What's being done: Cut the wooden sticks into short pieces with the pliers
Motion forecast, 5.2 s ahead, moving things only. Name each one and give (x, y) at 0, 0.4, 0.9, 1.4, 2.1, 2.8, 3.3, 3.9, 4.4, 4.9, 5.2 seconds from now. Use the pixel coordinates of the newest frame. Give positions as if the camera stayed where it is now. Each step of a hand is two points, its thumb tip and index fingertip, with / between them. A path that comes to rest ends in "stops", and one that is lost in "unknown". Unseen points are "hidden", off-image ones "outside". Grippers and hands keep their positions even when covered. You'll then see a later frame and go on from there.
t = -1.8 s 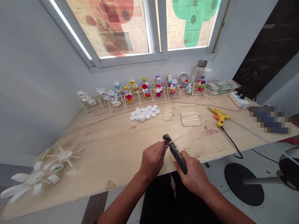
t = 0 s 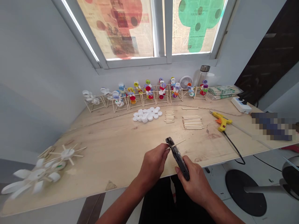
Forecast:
black cutting pliers: (178, 157) (177, 158) (178, 157) (178, 157) (179, 158) (179, 158) (177, 151) (177, 151) (176, 149) stops
thin wooden stick: (175, 145) (175, 145) (176, 144) (176, 144) (177, 145) (176, 145) (175, 139) (175, 139) (174, 137) (172, 137) (166, 139)
left hand: (168, 152)/(170, 152) (168, 152)/(171, 153) (169, 151)/(171, 153) (169, 151)/(171, 153) (172, 149)/(173, 155) (172, 149)/(172, 155) (169, 143)/(169, 146) (170, 143)/(170, 150) (168, 141)/(169, 144) (166, 139)/(168, 141) (164, 140)/(167, 141)
right hand: (178, 169)/(181, 171) (180, 170)/(181, 170) (180, 168)/(182, 169) (180, 168)/(182, 167) (181, 167)/(184, 168) (181, 168)/(181, 167) (178, 162)/(181, 163) (179, 162)/(180, 162) (177, 159)/(179, 160) stops

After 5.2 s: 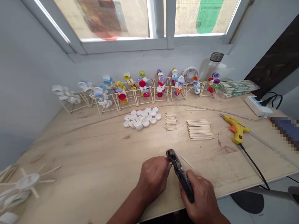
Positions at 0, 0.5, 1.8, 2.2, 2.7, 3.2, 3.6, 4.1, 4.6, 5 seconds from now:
black cutting pliers: (180, 174) (202, 168) (209, 170) (209, 170) (210, 170) (220, 175) (229, 177) (228, 172) (223, 168) (229, 174)
thin wooden stick: (170, 163) (176, 154) (170, 130) stops
left hand: (167, 167)/(171, 169) (178, 158)/(180, 154) (171, 133)/(170, 134) (175, 134)/(175, 131) (175, 138)/(174, 138) (173, 137)/(174, 133) (195, 145)/(195, 142) (195, 144)/(193, 144) stops
right hand: (184, 189)/(185, 189) (193, 184)/(192, 184) (203, 185)/(197, 182) (202, 184)/(196, 182) (202, 184)/(199, 182) (212, 185)/(204, 179) (220, 184)/(210, 176) (221, 181)/(210, 174) (221, 181)/(206, 173) (221, 183)/(210, 174)

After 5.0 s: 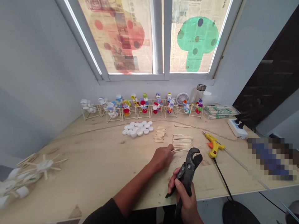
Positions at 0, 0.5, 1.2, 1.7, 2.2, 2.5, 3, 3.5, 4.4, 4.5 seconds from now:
black cutting pliers: (188, 174) (174, 148) (159, 138) stops
thin wooden stick: (181, 150) (160, 154) (150, 149) (149, 150) (150, 149) (150, 149) (149, 148) stops
left hand: (173, 153)/(172, 153) (155, 158)/(153, 161) (149, 146)/(152, 154) (149, 147)/(151, 157) (149, 148)/(151, 158) (149, 149)/(151, 158) (148, 149)/(148, 157) (147, 149)/(146, 158) stops
right hand: (179, 180)/(175, 175) (163, 151)/(166, 149) (151, 143)/(153, 145) (150, 145)/(152, 146) (151, 145)/(153, 146) (151, 145)/(153, 146) (151, 145)/(153, 145) (150, 146)/(152, 145) (149, 148)/(153, 143) (149, 147)/(153, 143)

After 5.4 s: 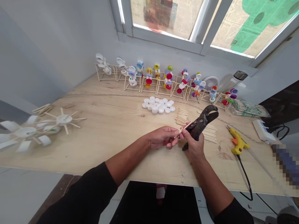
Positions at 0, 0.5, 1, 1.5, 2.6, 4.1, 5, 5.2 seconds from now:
black cutting pliers: (200, 124) (199, 125) (204, 128) (213, 162) (197, 170) (193, 164) (187, 147) (187, 144)
thin wooden stick: (183, 129) (184, 128) (180, 123) (187, 130) (202, 161) (197, 153) (188, 134) (187, 132)
left hand: (180, 133)/(183, 140) (180, 131)/(180, 138) (177, 128)/(177, 134) (186, 137)/(183, 143) (193, 168)/(188, 176) (188, 158)/(182, 164) (179, 138)/(175, 141) (179, 136)/(177, 138)
right hand: (184, 130)/(187, 125) (185, 129)/(187, 126) (190, 133)/(192, 127) (201, 172)/(199, 162) (190, 188)/(189, 179) (185, 179)/(184, 175) (181, 158)/(182, 162) (182, 156)/(182, 159)

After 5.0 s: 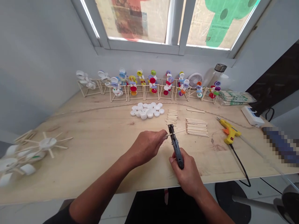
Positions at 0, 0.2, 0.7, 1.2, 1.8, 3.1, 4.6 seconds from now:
black cutting pliers: (176, 146) (176, 143) (180, 143) (180, 143) (178, 144) (179, 169) (174, 149)
thin wooden stick: (174, 133) (174, 131) (176, 132) (170, 136) (177, 133) (183, 161) (173, 137)
left hand: (165, 138)/(163, 143) (166, 136)/(165, 139) (169, 138)/(172, 135) (163, 137)/(161, 137) (171, 137)/(171, 139) (169, 166)/(175, 165) (166, 141)/(167, 143)
right hand: (171, 159)/(173, 162) (172, 156)/(173, 159) (174, 158)/(177, 160) (175, 157)/(176, 159) (174, 159)/(174, 161) (179, 182)/(177, 173) (172, 160)/(176, 162)

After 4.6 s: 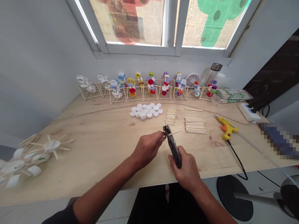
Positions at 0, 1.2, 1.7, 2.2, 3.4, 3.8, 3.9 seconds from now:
black cutting pliers: (173, 146) (176, 162) (175, 156) (175, 162) (173, 152) (173, 155) (173, 154)
thin wooden stick: (171, 134) (176, 152) (174, 143) (175, 149) (172, 139) (172, 143) (172, 143)
left hand: (164, 139)/(166, 140) (167, 155)/(167, 163) (164, 150)/(166, 147) (165, 155)/(169, 155) (164, 144)/(166, 142) (165, 148)/(165, 152) (166, 147)/(164, 154)
right hand: (171, 157)/(175, 159) (175, 173)/(175, 169) (171, 169)/(174, 172) (173, 175)/(175, 173) (171, 165)/(173, 167) (172, 170)/(173, 169) (171, 170)/(172, 168)

